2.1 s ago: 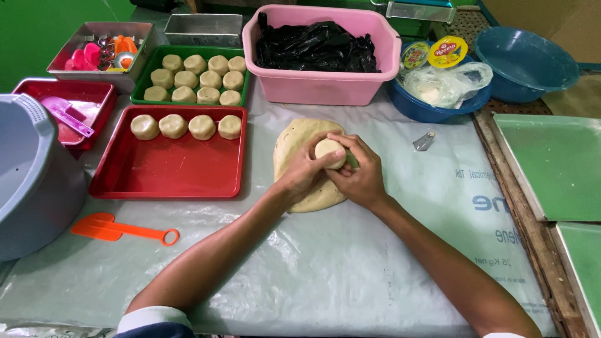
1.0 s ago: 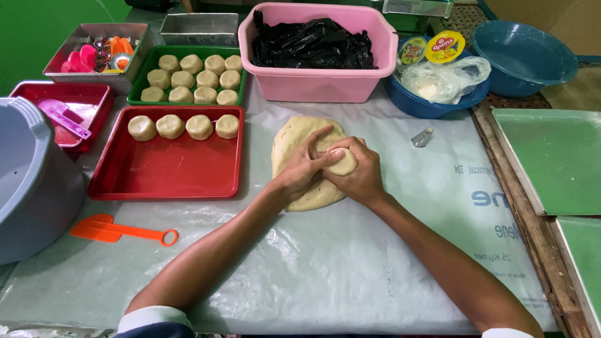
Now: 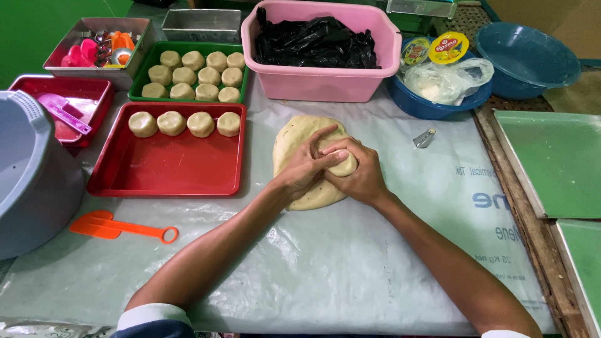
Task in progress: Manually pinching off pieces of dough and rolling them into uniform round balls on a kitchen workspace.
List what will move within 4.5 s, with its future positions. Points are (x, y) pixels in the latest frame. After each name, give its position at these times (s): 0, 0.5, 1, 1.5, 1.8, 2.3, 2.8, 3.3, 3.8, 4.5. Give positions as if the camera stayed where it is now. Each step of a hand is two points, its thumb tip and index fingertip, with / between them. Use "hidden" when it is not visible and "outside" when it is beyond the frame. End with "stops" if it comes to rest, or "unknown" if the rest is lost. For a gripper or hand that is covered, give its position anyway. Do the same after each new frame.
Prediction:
round dough ball: (342, 162) (341, 148) (334, 156) (338, 159) (337, 160) (344, 153) (230, 109) (126, 147) (134, 144) (136, 134)
left hand: (343, 154)/(334, 126) (339, 148)/(334, 126) (349, 156)/(337, 123) (352, 170)/(337, 121) (345, 154)/(336, 124) (307, 122)/(334, 125) (316, 128)/(342, 135) (346, 144)/(362, 142) (345, 153)/(361, 147) (345, 154)/(359, 148)
right hand: (322, 168)/(323, 153) (330, 165)/(333, 127) (321, 172)/(323, 137) (324, 169)/(326, 143) (319, 172)/(322, 150) (343, 171)/(341, 138) (234, 134)/(221, 92) (129, 159)/(122, 139) (148, 154)/(135, 131) (159, 151)/(126, 134)

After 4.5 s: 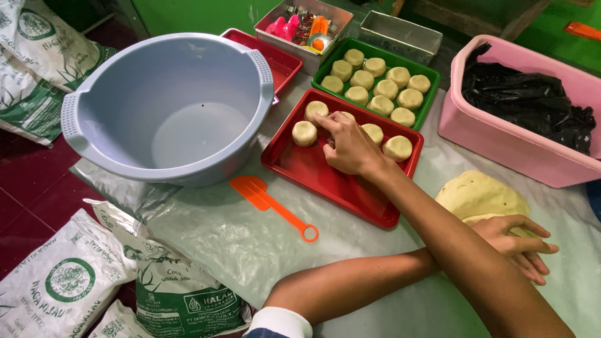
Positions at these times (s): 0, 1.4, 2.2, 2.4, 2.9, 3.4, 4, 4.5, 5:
left hand: (544, 249)/(548, 244) (546, 254)/(547, 245) (545, 241)/(574, 227) (564, 254)/(586, 233) (549, 301)/outside (549, 274)/(588, 215) (547, 272)/(577, 207) (543, 278)/(573, 239) (545, 268)/(558, 249)
right hand: (331, 144)/(312, 116) (319, 159)/(309, 111) (540, 303)/(561, 248) (546, 292)/(563, 248) (546, 266)/(547, 245) (569, 267)/(566, 243) (548, 264)/(551, 241) (567, 264)/(559, 242) (596, 274)/(585, 255)

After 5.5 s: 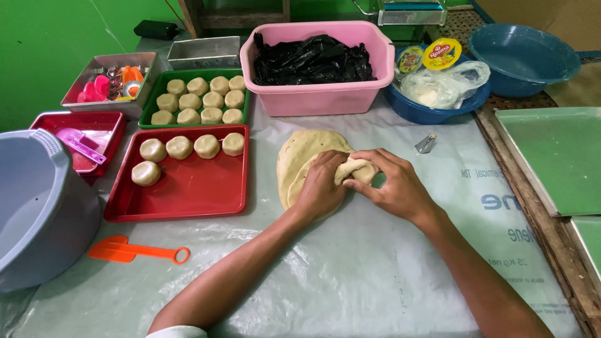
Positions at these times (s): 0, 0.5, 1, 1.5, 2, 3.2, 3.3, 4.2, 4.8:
small piece of dough: (359, 171) (359, 175) (358, 176) (366, 175) (395, 173) (386, 180) (388, 177) (342, 169) (338, 170)
left hand: (348, 183)/(351, 165) (344, 187)/(347, 145) (350, 188)/(349, 145) (351, 193)/(357, 162) (348, 189)/(353, 163) (349, 197)/(355, 152) (355, 200)/(354, 147) (354, 188)/(353, 152) (352, 162)/(356, 162)
right hand: (347, 182)/(350, 155) (342, 182)/(345, 162) (351, 180)/(343, 166) (359, 178)/(352, 172) (400, 167)/(388, 162) (368, 152)/(378, 183) (374, 147)/(381, 178) (345, 173)/(341, 156) (352, 172)/(346, 160)

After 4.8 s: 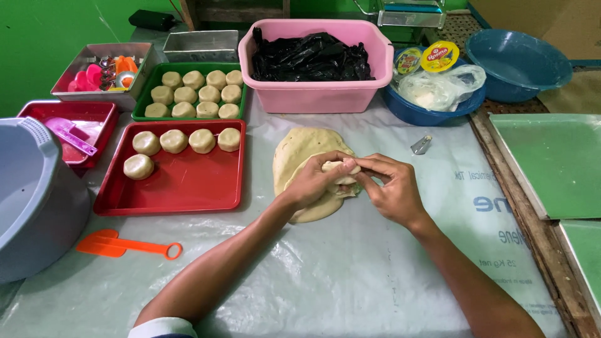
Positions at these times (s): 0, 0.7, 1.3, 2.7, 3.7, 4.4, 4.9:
small piece of dough: (341, 171) (342, 165) (322, 173) (383, 160) (313, 169) (364, 174) (345, 197)
left hand: (355, 164)/(358, 164) (352, 158)/(353, 156) (328, 157)/(336, 148) (329, 137)/(344, 134) (325, 150)/(314, 140) (305, 143)/(336, 142) (319, 167)/(341, 140)
right hand: (354, 173)/(349, 161) (366, 158)/(364, 148) (355, 178)/(348, 157) (364, 139)/(364, 166) (336, 175)/(335, 139) (347, 157)/(341, 159) (349, 185)/(343, 129)

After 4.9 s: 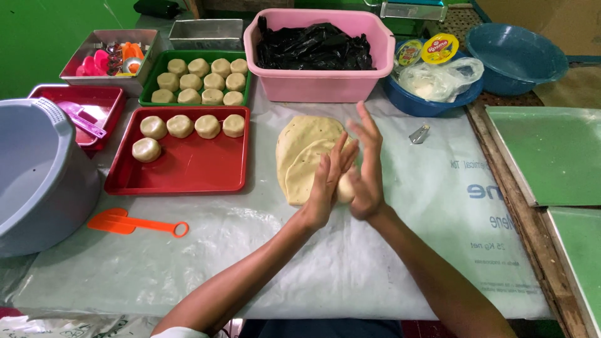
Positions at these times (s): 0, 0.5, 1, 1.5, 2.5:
small piece of dough: (346, 188) (339, 182) (318, 184) (360, 189) (316, 172)
left hand: (321, 157)/(343, 132) (341, 170)/(323, 124) (302, 151)/(286, 116) (372, 225)/(353, 131) (295, 132)/(284, 104)
right hand: (350, 174)/(345, 121) (352, 183)/(342, 118) (325, 180)/(314, 146) (356, 176)/(360, 122) (313, 184)/(305, 153)

